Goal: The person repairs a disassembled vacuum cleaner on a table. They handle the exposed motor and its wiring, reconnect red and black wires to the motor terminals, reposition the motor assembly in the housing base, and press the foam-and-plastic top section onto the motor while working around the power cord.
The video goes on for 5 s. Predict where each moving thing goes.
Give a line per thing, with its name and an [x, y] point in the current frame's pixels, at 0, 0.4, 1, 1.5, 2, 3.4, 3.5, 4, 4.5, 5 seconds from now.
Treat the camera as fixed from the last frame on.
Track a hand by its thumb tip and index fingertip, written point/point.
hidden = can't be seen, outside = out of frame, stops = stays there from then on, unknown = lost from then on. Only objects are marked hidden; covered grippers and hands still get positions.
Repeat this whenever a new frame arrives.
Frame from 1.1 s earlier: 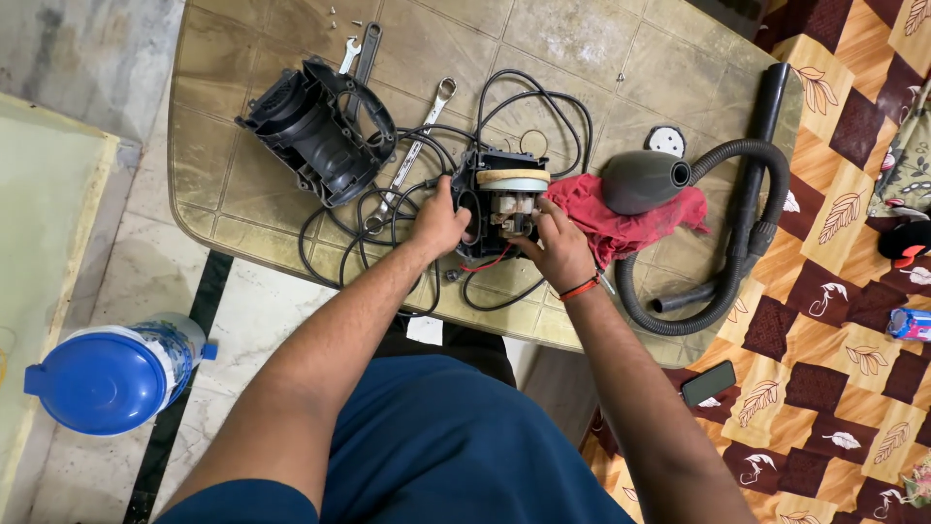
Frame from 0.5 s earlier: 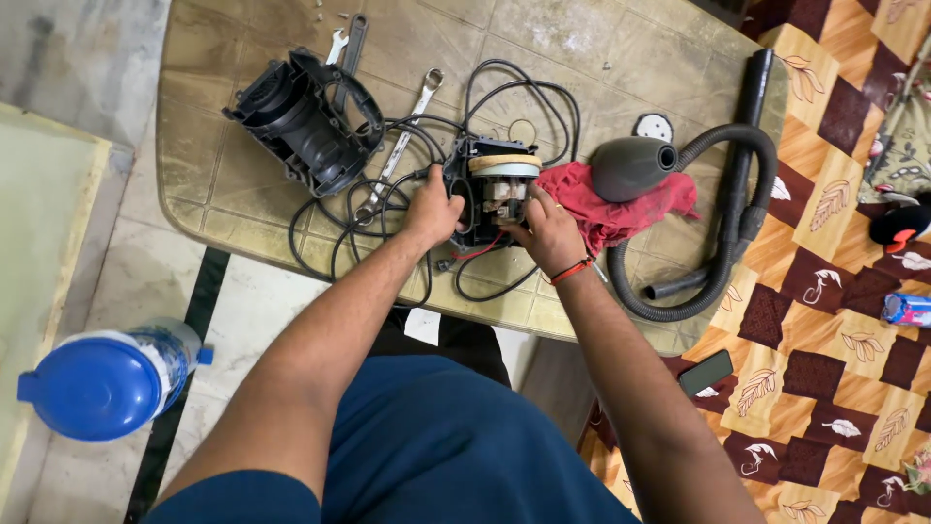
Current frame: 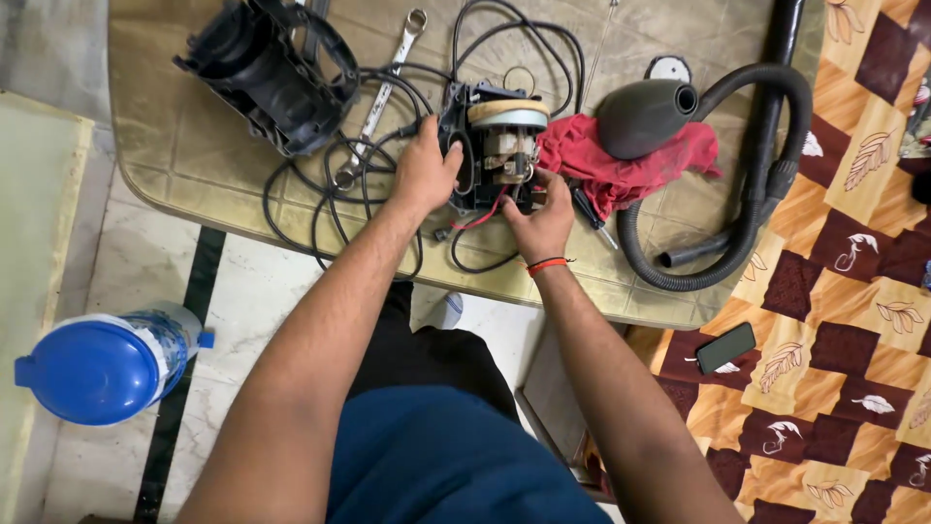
vacuum motor with foam ring: [508, 134] [502, 130] [492, 128] [493, 130] [487, 129] [485, 144] [484, 143] [483, 145] [486, 145] [492, 143]
black plastic housing base: [480, 157] [483, 177] stops
red wire with black switch: [484, 217] [484, 217] [484, 217] [501, 218] [504, 217] [487, 213] stops
black power cord: [495, 263] [517, 250] [520, 191] [517, 196] [516, 196] [519, 236] [521, 236] [522, 233] [520, 235] [510, 234]
left hand: [456, 149]/[442, 127] [472, 135]/[448, 77] [478, 183]/[488, 75] [472, 181]/[504, 89] [465, 182]/[491, 94] [520, 86]/[483, 97] [521, 86]/[483, 94] [515, 88]/[481, 95] [521, 90]/[492, 85] [505, 91]/[485, 108]
right hand: [506, 199]/[537, 170] [535, 194]/[538, 177] [458, 213]/[516, 201] [492, 208]/[512, 206] [492, 207]/[510, 205] [536, 177]/[531, 184] [539, 175]/[531, 185] [526, 175]/[526, 177] [507, 159]/[518, 134] [514, 167]/[529, 160]

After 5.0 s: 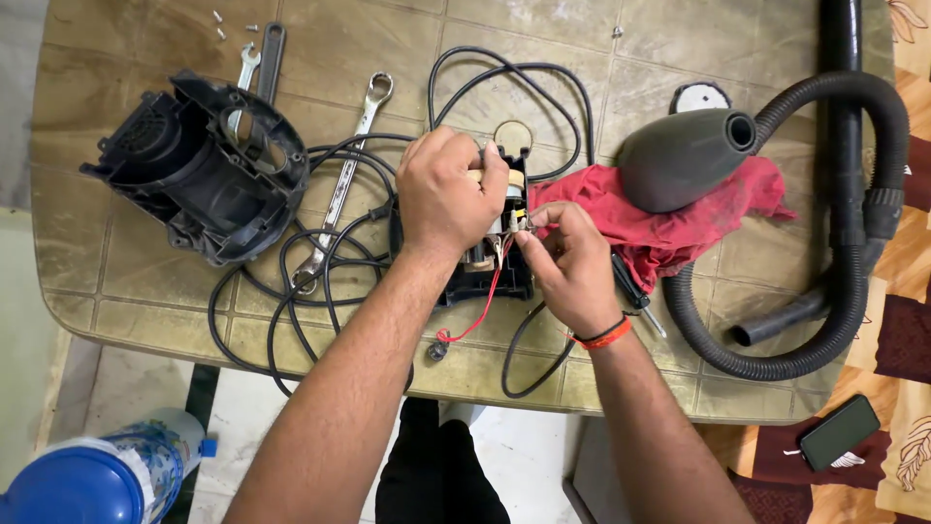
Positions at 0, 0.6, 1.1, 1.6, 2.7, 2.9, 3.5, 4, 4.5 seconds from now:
black power cord: [524, 323] [522, 320] [518, 318] [521, 324] [492, 340] [491, 340] [493, 337] [502, 337] [516, 345]
left hand: [494, 150]/[473, 173] [503, 150]/[491, 163] [500, 151]/[488, 164] [505, 152]/[493, 165] [472, 163]/[456, 184] [469, 169]/[453, 189] [474, 179]/[460, 193] [482, 178]/[470, 190] [502, 171]/[484, 185]
right hand: [521, 236]/[537, 225] [531, 240]/[535, 214] [530, 243]/[535, 214] [536, 253]/[536, 231] [511, 270]/[509, 254] [509, 277]/[513, 258] [508, 289]/[506, 252] [517, 304]/[520, 254] [530, 282]/[541, 265]

